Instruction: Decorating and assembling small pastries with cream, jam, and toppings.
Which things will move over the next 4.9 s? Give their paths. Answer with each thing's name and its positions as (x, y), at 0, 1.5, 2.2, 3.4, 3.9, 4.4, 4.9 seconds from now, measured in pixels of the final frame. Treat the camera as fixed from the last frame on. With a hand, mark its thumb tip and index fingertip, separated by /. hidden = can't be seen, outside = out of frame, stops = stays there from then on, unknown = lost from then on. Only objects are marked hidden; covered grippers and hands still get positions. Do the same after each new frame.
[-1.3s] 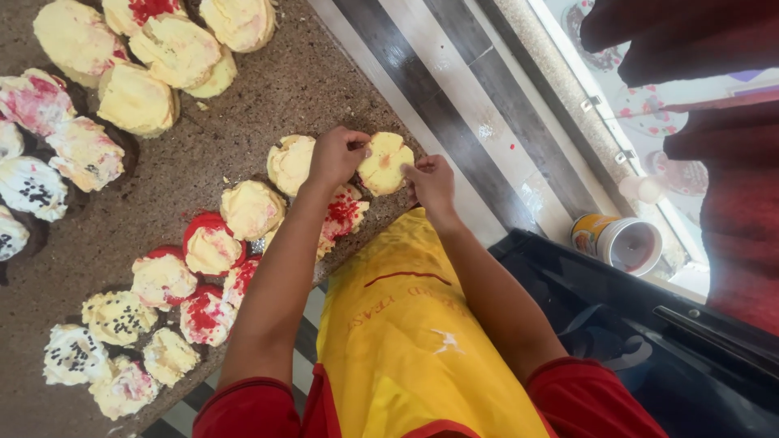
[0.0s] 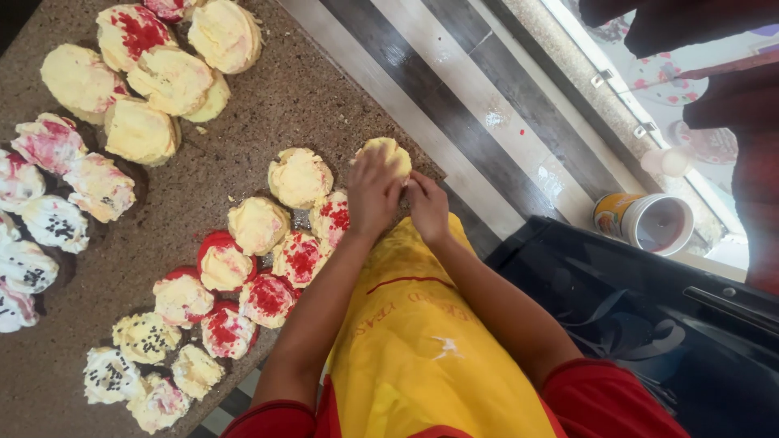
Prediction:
yellow layered sponge cake: (382, 162) (374, 144) (371, 151) (357, 122) (328, 103) stops
cream-topped yellow sponge layer: (299, 176) (299, 176) (299, 176) (299, 176) (310, 171) (299, 177) (330, 222)
left hand: (396, 174)/(395, 156) (384, 168)/(396, 153) (350, 143)/(355, 124) (337, 138)/(322, 121) (298, 185)/(298, 178) (300, 186)/(288, 167) (315, 210)/(313, 185)
right hand: (411, 181)/(409, 172) (409, 131)/(411, 125) (390, 187)/(383, 184) (385, 138)/(388, 130) (331, 163)/(325, 145) (321, 170)/(316, 149) (366, 218)/(369, 203)

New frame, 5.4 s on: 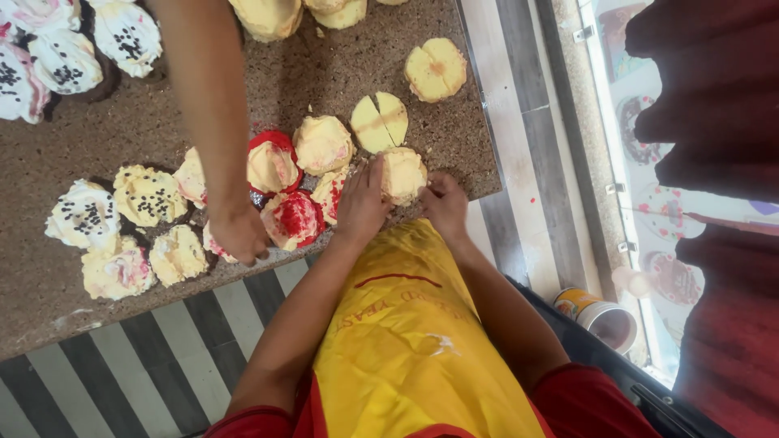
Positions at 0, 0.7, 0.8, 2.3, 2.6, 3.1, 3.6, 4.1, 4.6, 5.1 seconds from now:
cream-topped yellow sponge layer: (400, 174) (415, 189) (415, 189) (415, 189) (415, 189) (415, 189) hidden hidden hidden hidden
yellow sponge half: (366, 124) hidden hidden (397, 199) (372, 195) (405, 178) (408, 186) hidden hidden hidden
yellow sponge half: (393, 117) (397, 115) (398, 121) (380, 142) (397, 136) (462, 180) (441, 178) hidden hidden hidden
left hand: (389, 203)/(376, 154) (382, 125)/(374, 103) (385, 127)/(381, 107) (388, 195)/(382, 184) (365, 187)/(361, 173) (416, 158)/(414, 149) (409, 164)/(415, 149) (408, 198)/(420, 160) (413, 212)/(429, 174) (429, 203)/(442, 179)
right hand: (422, 189)/(425, 180) (404, 128)/(410, 120) (407, 129)/(410, 122) (388, 149)/(387, 136) (396, 141)/(401, 133) (456, 184)/(456, 178) (430, 196)/(439, 196) (417, 213)/(439, 196) (429, 204)/(439, 192) (446, 165)/(443, 159)

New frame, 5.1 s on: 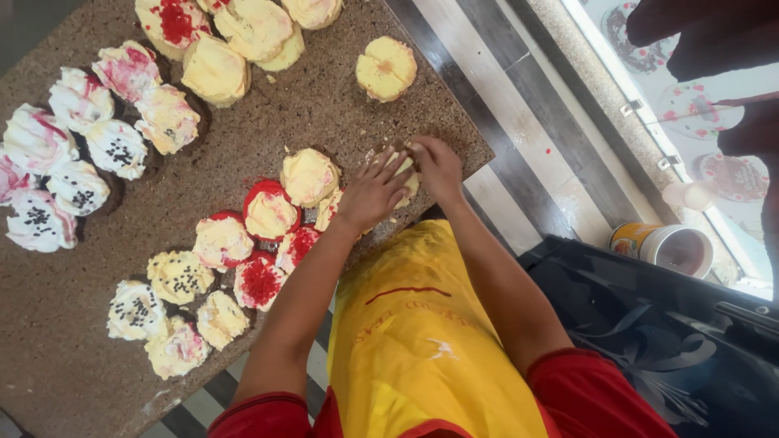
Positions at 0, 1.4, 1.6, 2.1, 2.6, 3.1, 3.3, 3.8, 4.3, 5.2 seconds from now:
yellow layered cake with split top: (392, 178) (389, 151) (387, 149) (369, 147) (358, 149) (375, 154) (384, 145) (361, 93) stops
cream-topped yellow sponge layer: (309, 176) (309, 176) (309, 176) (309, 176) (309, 176) (309, 176) (309, 176) (309, 176) (329, 165) (356, 197)
left hand: (409, 192)/(414, 165) (401, 174)/(412, 162) (402, 170)/(412, 159) (220, 187)/(206, 168) (243, 261)/(233, 246) (218, 245)/(201, 227) (361, 180)/(352, 152) (326, 143)/(309, 123) (315, 165)/(312, 156) (335, 197)/(333, 179)
right hand: (414, 150)/(412, 145) (418, 160)/(416, 153) (415, 180)/(412, 175) (361, 170)/(349, 175) (360, 181)/(350, 168) (357, 216)/(347, 196) (423, 177)/(421, 172) (391, 108)/(379, 120) (346, 166)/(350, 156) (374, 190)/(378, 178)

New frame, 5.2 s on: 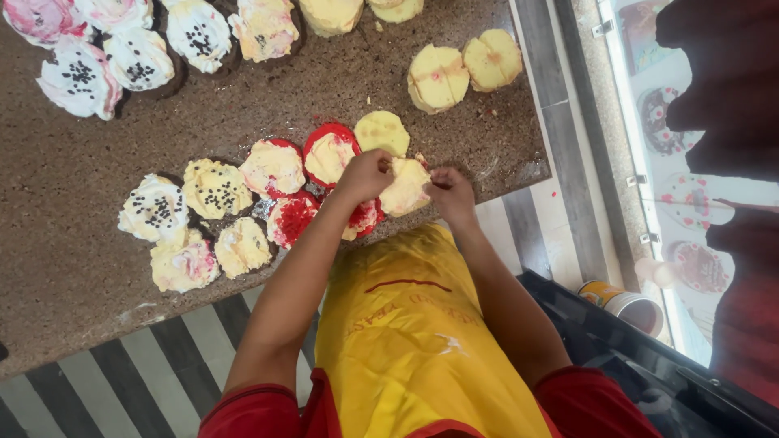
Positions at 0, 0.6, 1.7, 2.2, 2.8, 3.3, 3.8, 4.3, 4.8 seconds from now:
round yellow sponge top: (382, 134) (395, 145) (399, 174) (402, 169) (414, 162) (410, 157) (410, 155) (386, 112) (386, 112)
cream-topped red sponge layer: (331, 155) (331, 155) (331, 155) (331, 155) (331, 155) (331, 155) (331, 155) (343, 163) (343, 171)
left hand: (393, 180)/(393, 162) (389, 146)/(387, 129) (419, 201)/(424, 174) (420, 197)/(427, 170) (419, 191)/(431, 180) (413, 156)/(403, 141) (414, 169)/(420, 162) (314, 151)/(311, 139) (331, 169)/(333, 158)
right hand: (425, 186)/(430, 176) (419, 218)/(418, 219) (379, 143)/(379, 142) (431, 186)/(426, 174) (427, 143)/(424, 140) (438, 146)/(436, 141) (431, 190)/(421, 188) (382, 223)/(382, 218) (375, 174)/(374, 166)

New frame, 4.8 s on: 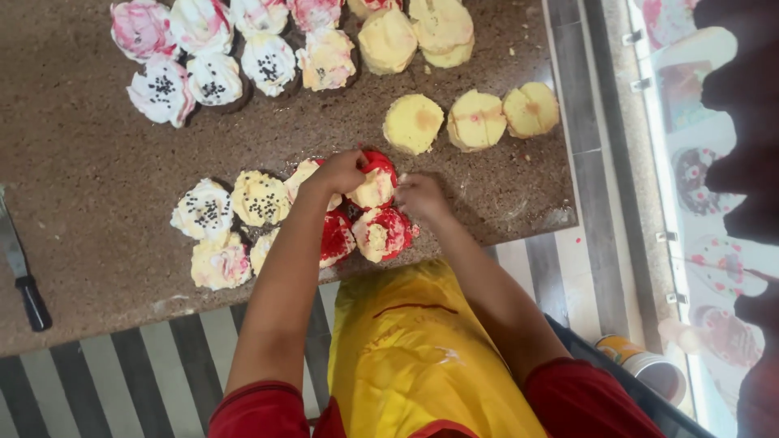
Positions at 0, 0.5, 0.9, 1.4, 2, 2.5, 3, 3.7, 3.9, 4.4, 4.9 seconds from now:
cream-topped red sponge layer: (374, 180) (386, 195) (394, 232) (390, 232) hidden hidden hidden hidden hidden hidden hidden
round red sponge top: hidden (383, 167) (383, 167) (382, 171) (382, 214) (383, 218) (383, 214) (394, 203) (394, 206) (392, 202) (363, 161)
cream-topped red sponge layer: (303, 180) (303, 180) (303, 180) (303, 180) (303, 180) (303, 180) (303, 180) (303, 180) (303, 180) (303, 180) (338, 198)
left hand: (363, 177)/(366, 167) (372, 184)/(374, 165) (374, 242)/(377, 219) (376, 205)/(376, 178) (375, 247)/(387, 233) (392, 244)/(398, 217) (398, 241)/(399, 208) (389, 210)/(376, 193) (396, 230)/(407, 219) (391, 219)/(401, 211) (320, 187)/(322, 169)
right hand: (403, 186)/(403, 180) (407, 201)/(413, 191) (413, 237)/(418, 228) (418, 259)/(419, 254) (393, 242)/(393, 237) (424, 233)/(416, 233) (391, 181)/(388, 187) (406, 179)/(404, 176) (397, 182)/(396, 181) (393, 246)/(387, 242) (379, 266)/(378, 260)

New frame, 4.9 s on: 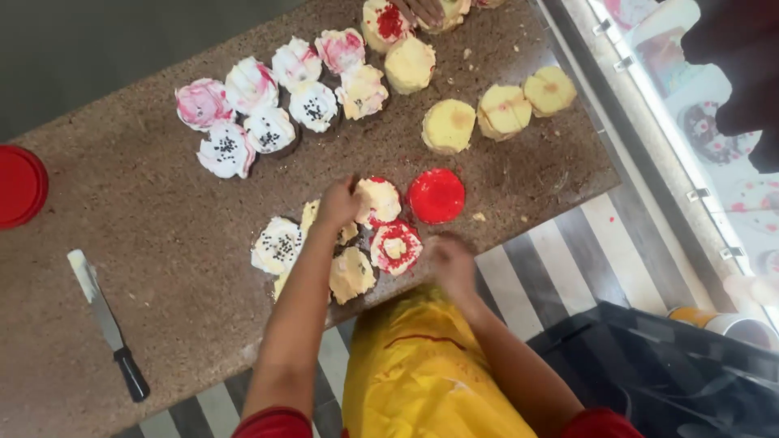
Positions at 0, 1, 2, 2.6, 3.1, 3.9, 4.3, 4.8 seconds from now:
cream-topped red sponge layer: (377, 201) (391, 249) (392, 258) hidden hidden hidden hidden hidden
round red sponge top: hidden (365, 199) (380, 214) (393, 243) (389, 244) (392, 239) (390, 223) (388, 224)
left hand: (359, 195)/(356, 179) (373, 251)/(365, 234) (374, 209)/(366, 185) (386, 264)/(389, 251) (396, 272)/(394, 253) (406, 260)/(409, 235) (374, 227)/(372, 222) (394, 243)/(405, 234)
right hand: (434, 250)/(431, 244) (410, 246)/(413, 231) (408, 288)/(403, 281) (403, 274)/(397, 269) (414, 269)/(409, 267) (415, 260)/(414, 251) (404, 202)/(399, 199) (409, 243)/(408, 240)

